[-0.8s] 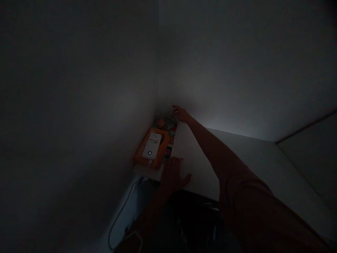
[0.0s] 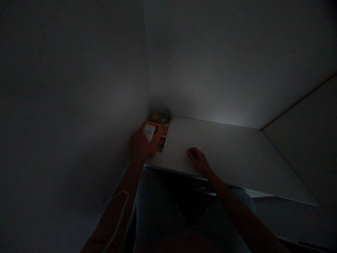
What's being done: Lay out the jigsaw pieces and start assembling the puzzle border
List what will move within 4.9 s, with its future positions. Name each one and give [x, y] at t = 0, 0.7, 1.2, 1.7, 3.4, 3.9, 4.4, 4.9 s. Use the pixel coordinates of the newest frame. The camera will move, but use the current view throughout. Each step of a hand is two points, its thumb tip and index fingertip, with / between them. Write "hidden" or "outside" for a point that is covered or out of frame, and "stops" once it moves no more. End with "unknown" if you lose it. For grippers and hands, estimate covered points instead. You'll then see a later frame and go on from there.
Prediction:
white power bank: [148, 134] [142, 139] [136, 145] [136, 148] [147, 142] stops
orange puzzle box: [151, 138] [152, 138] [152, 132] [154, 131] [212, 146] [198, 141] [204, 132] [211, 124]
left hand: [155, 137]/[144, 131] [146, 144]/[135, 137] [140, 152]/[128, 143] [140, 155]/[128, 145] [205, 162]/[197, 145] [187, 135]/[188, 140] unknown
right hand: [188, 152]/[188, 153] [152, 146]/[151, 152] [144, 146]/[145, 144] [148, 154]/[147, 147] [213, 162]/[208, 158] [208, 154]/[209, 143] [219, 150]/[219, 144] [220, 150]/[219, 145]

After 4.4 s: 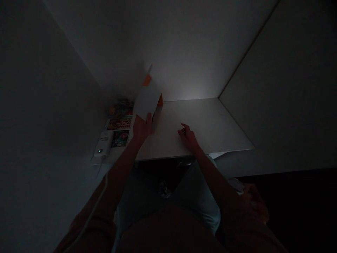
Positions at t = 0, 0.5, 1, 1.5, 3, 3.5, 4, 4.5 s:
orange puzzle box: [163, 116] [167, 106] hidden hidden [121, 127] stops
right hand: [179, 130]/[181, 123] [179, 129]/[181, 124] [178, 131]/[180, 127] [178, 132]/[181, 128] [174, 134]/[176, 127] [173, 116]/[174, 111] [177, 109]/[178, 109] [178, 107]/[181, 112]

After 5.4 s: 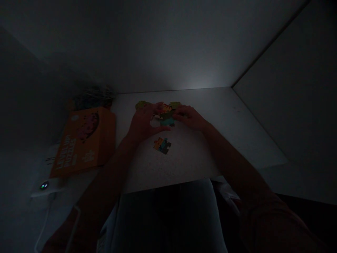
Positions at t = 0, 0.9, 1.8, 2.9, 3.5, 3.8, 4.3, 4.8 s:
green and teal jigsaw piece: [167, 121] [164, 147] [164, 147] hidden hidden hidden hidden hidden
red and orange striped jigsaw piece: [166, 110] [161, 114] [166, 143] stops
blue and cream jigsaw piece: hidden hidden [163, 114] [164, 157] stops
dark green jigsaw piece: hidden hidden hidden [154, 104] [156, 142] stops
orange and red jigsaw piece: hidden hidden hidden hidden hidden [186, 106] [180, 103] [166, 135]
left hand: [168, 123]/[162, 103] [161, 121]/[160, 109] [163, 119]/[160, 109] [151, 102]/[151, 108] [159, 116]/[158, 114] [153, 115]/[151, 106] [150, 113]/[149, 106] [152, 113]/[147, 105]
right hand: [171, 117]/[174, 121] [169, 111]/[171, 111] [167, 119]/[169, 112] unknown

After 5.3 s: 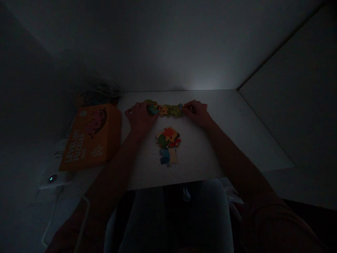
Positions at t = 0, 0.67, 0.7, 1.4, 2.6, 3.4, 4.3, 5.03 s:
teal jigsaw piece with red pattern: hidden [175, 110] [175, 110] [186, 148] stops
yellow and green jigsaw piece: hidden hidden hidden [189, 109] [186, 107] [171, 130] stops
dark blue jigsaw piece: hidden hidden hidden hidden [154, 106] [156, 105] [158, 107] [164, 108]
left hand: [158, 113]/[151, 106] [169, 118]/[166, 104] [169, 118]/[167, 104] [166, 117]/[164, 108] [156, 112]/[154, 98] [158, 113]/[157, 99] [160, 113]/[159, 101] [168, 115]/[162, 100]
right hand: [183, 110]/[183, 109] [183, 108]/[185, 106] [184, 107]/[185, 106] [188, 113]/[191, 104] [181, 117]/[186, 99] [193, 116]/[199, 107] [189, 109]/[187, 102] [179, 115]/[179, 106]

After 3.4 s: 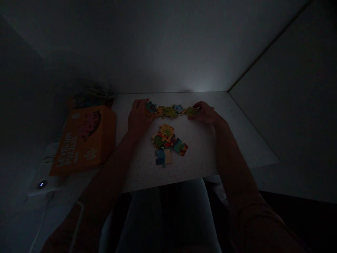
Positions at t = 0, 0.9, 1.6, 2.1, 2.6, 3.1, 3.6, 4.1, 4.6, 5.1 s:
yellow and green jigsaw piece: [166, 131] [166, 131] [166, 131] [166, 131] [166, 131] [167, 130] [161, 131] stops
dark blue jigsaw piece: [151, 107] [153, 108] [158, 109] [163, 110] [163, 110] hidden hidden hidden hidden hidden
yellow and teal jigsaw piece: hidden hidden [179, 110] [179, 110] [178, 111] [195, 102] hidden hidden hidden hidden
red jigsaw piece: hidden hidden hidden hidden hidden hidden hidden hidden [178, 101] [190, 106]
left hand: [153, 114]/[151, 100] [155, 115]/[153, 102] [163, 116]/[156, 102] [164, 118]/[157, 99] [167, 119]/[158, 101] [170, 130]/[168, 115] [161, 128]/[164, 117] [162, 121]/[160, 111] [160, 116]/[154, 106] [149, 116]/[147, 106]
right hand: [187, 117]/[193, 108] [182, 110]/[180, 104] [173, 116]/[174, 108] [173, 117]/[175, 106] [172, 113]/[173, 113] [199, 97]/[199, 102] [177, 114]/[180, 106] [178, 114]/[184, 101] [182, 101]/[179, 107] [185, 105]/[189, 102]

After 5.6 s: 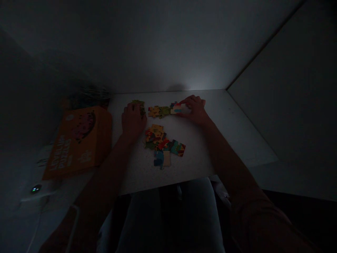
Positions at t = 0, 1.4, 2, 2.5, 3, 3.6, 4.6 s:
cream jigsaw piece with blue stripe: [177, 108] [162, 136] stops
yellow spotted jigsaw piece: hidden [175, 109] [182, 98] [188, 104] [180, 106] [180, 106] hidden
left hand: [144, 115]/[142, 106] [152, 116]/[151, 107] [151, 116]/[150, 108] [151, 114]/[150, 107] [151, 114]/[150, 107] [151, 114]/[150, 107] [166, 121]/[162, 106]
right hand: [175, 114]/[179, 104] [175, 110]/[177, 109] [184, 99]/[186, 100] [197, 102]/[195, 101] [187, 105]/[192, 102] [190, 107]/[196, 96] [164, 116]/[166, 118]

